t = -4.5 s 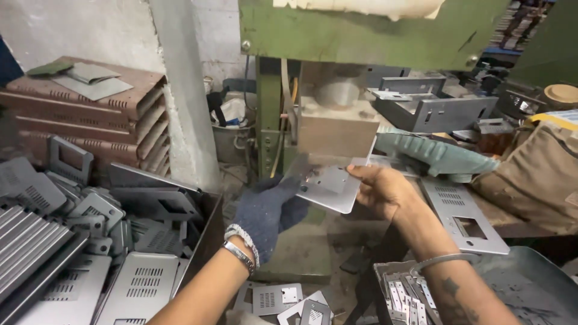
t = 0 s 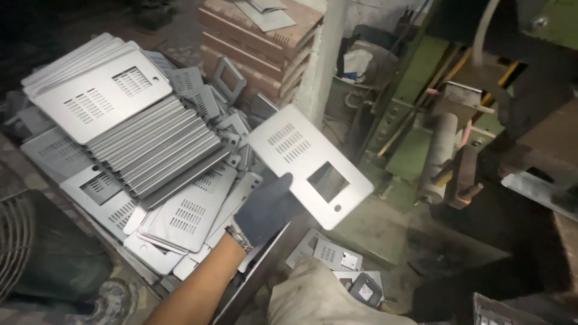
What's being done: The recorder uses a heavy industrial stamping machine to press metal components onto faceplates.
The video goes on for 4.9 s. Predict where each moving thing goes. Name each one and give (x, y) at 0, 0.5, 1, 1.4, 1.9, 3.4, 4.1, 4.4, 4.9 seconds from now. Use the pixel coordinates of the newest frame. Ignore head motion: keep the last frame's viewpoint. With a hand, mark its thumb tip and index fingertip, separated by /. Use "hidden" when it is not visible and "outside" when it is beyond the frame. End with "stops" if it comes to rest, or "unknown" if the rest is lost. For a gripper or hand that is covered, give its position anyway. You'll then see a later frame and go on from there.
silver vented faceplate with square window: (308, 166) (337, 177) (339, 181) (339, 181) (335, 177) (359, 180) (451, 165) (449, 166) (452, 170)
small metal hinge: hidden (431, 250) (355, 210) (352, 209) (350, 203) (381, 203) hidden hidden hidden
left hand: (287, 173)/(298, 151) (326, 199)/(339, 181) (328, 206)/(338, 192) (329, 208)/(338, 195) (323, 201)/(333, 186) (344, 203)/(355, 186) (455, 176)/(460, 174) (455, 177)/(457, 175) (420, 162)/(423, 157)

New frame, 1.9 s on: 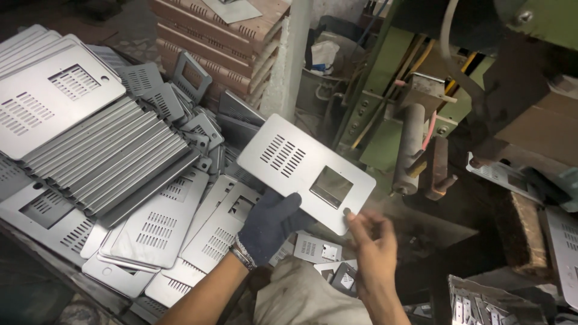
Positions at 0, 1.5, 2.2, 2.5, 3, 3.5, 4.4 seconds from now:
silver vented faceplate with square window: (306, 172) (330, 174) (418, 153) (416, 153) (419, 157) (427, 158) (428, 159)
small metal hinge: (323, 198) (353, 197) hidden hidden hidden hidden hidden
left hand: (296, 198)/(305, 182) (316, 200)/(327, 181) (422, 164)/(426, 161) (422, 165)/(423, 162) (388, 153)/(391, 146) (387, 146)/(390, 140) (392, 146)/(395, 149)
right hand: (351, 217)/(360, 211) (374, 231)/(374, 221) (482, 197)/(474, 194) (478, 196)/(471, 193) (486, 202)/(479, 199) (496, 204)/(488, 201) (498, 207)/(490, 203)

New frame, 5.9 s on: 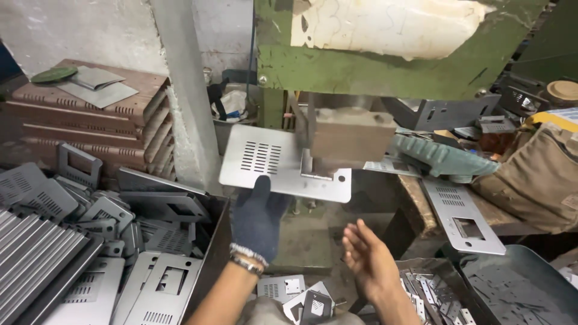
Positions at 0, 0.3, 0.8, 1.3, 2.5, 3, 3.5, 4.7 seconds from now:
silver vented faceplate with square window: (285, 166) (264, 185) (281, 250) (333, 274) hidden (432, 254) (420, 255) hidden
small metal hinge: (316, 177) (301, 214) (274, 279) (310, 298) hidden hidden (327, 286) hidden
small square gray metal flap: hidden hidden hidden hidden hidden hidden (504, 293) (352, 288)
left hand: (261, 180)/(265, 171) (227, 192)/(237, 180) (257, 220)/(264, 219) (308, 280)/(313, 274) unknown
right hand: (361, 223)/(351, 227) (367, 249)/(358, 252) (357, 261)/(346, 261) (358, 263)/(353, 260) (509, 289)/(512, 289) (493, 287)/(510, 278) (533, 292)/(534, 299) (376, 283)/(373, 274)

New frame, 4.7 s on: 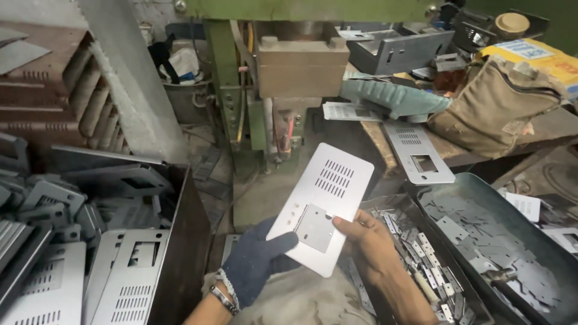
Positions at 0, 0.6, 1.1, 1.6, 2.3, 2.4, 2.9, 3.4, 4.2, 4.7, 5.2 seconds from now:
silver vented faceplate with square window: hidden (305, 207) (306, 205) (311, 201) (315, 143) (303, 138) (295, 143) (290, 136) (295, 138) (294, 131) (293, 126)
small square gray metal flap: (315, 228) (297, 231) (298, 230) (305, 224) (310, 160) (302, 150) (299, 150) (293, 148) (297, 145) (297, 141) (297, 138)
left hand: (290, 235)/(302, 218) (273, 239)/(282, 221) (275, 239)/(281, 220) (280, 229)/(286, 212) (285, 170)/(293, 164) (275, 157)/(282, 159) (269, 154)/(277, 154) (259, 163)/(264, 159) (266, 152)/(269, 148) (266, 156)/(270, 154) (262, 149)/(268, 146)
right hand: (338, 221)/(335, 214) (320, 223)/(318, 212) (320, 222)/(318, 211) (327, 217)/(325, 210) (333, 150)/(330, 144) (322, 138)/(318, 133) (312, 133)/(305, 129) (313, 135)/(314, 136) (318, 136)/(314, 138) (315, 132)/(313, 132) (315, 127)/(314, 130)

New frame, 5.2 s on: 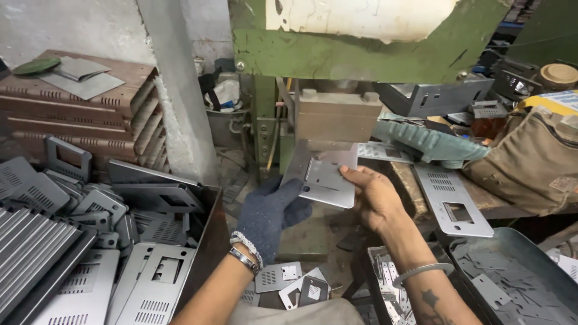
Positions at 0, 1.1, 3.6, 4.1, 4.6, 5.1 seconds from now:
silver vented faceplate with square window: (158, 294) (158, 294) (148, 290) (73, 295) (257, 250) (287, 278)
small metal hinge: hidden hidden hidden hidden (415, 279) (303, 256)
left hand: (293, 184)/(298, 181) (295, 176)/(298, 174) (151, 249)/(138, 250) (122, 229)/(132, 221) (252, 203)/(254, 207) (294, 235)/(282, 238)

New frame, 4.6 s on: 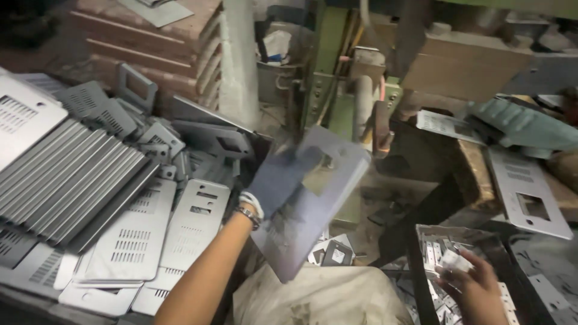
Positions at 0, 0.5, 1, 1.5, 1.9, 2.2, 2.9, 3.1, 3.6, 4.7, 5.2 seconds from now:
silver vented faceplate with square window: (307, 200) (330, 234) (323, 234) (342, 199) (341, 183) (332, 182) (340, 183) (339, 183) (343, 179) (362, 118) (366, 121)
small metal hinge: (454, 262) (348, 216) (343, 214) (367, 206) (371, 193) (362, 197) (368, 202) (368, 203) (372, 202) (386, 129) hidden
left hand: (309, 152)/(305, 159) (344, 193)/(327, 196) (340, 192)/(325, 189) (352, 246)/(350, 250) (344, 206)/(353, 198) (333, 204)/(340, 190) (331, 198)/(341, 183) (331, 198)/(341, 184) (335, 198)/(346, 184) (350, 140)/(354, 128) (344, 131)/(351, 123)
right hand: (456, 272)/(460, 254) (357, 230)/(354, 212) (368, 236)/(354, 218) (375, 218)/(372, 214) (378, 217)/(374, 206) (387, 221)/(381, 214) (389, 229)/(385, 219) (389, 228)/(385, 220) (394, 228)/(390, 220) (416, 142)/(413, 142) (423, 146)/(418, 146)

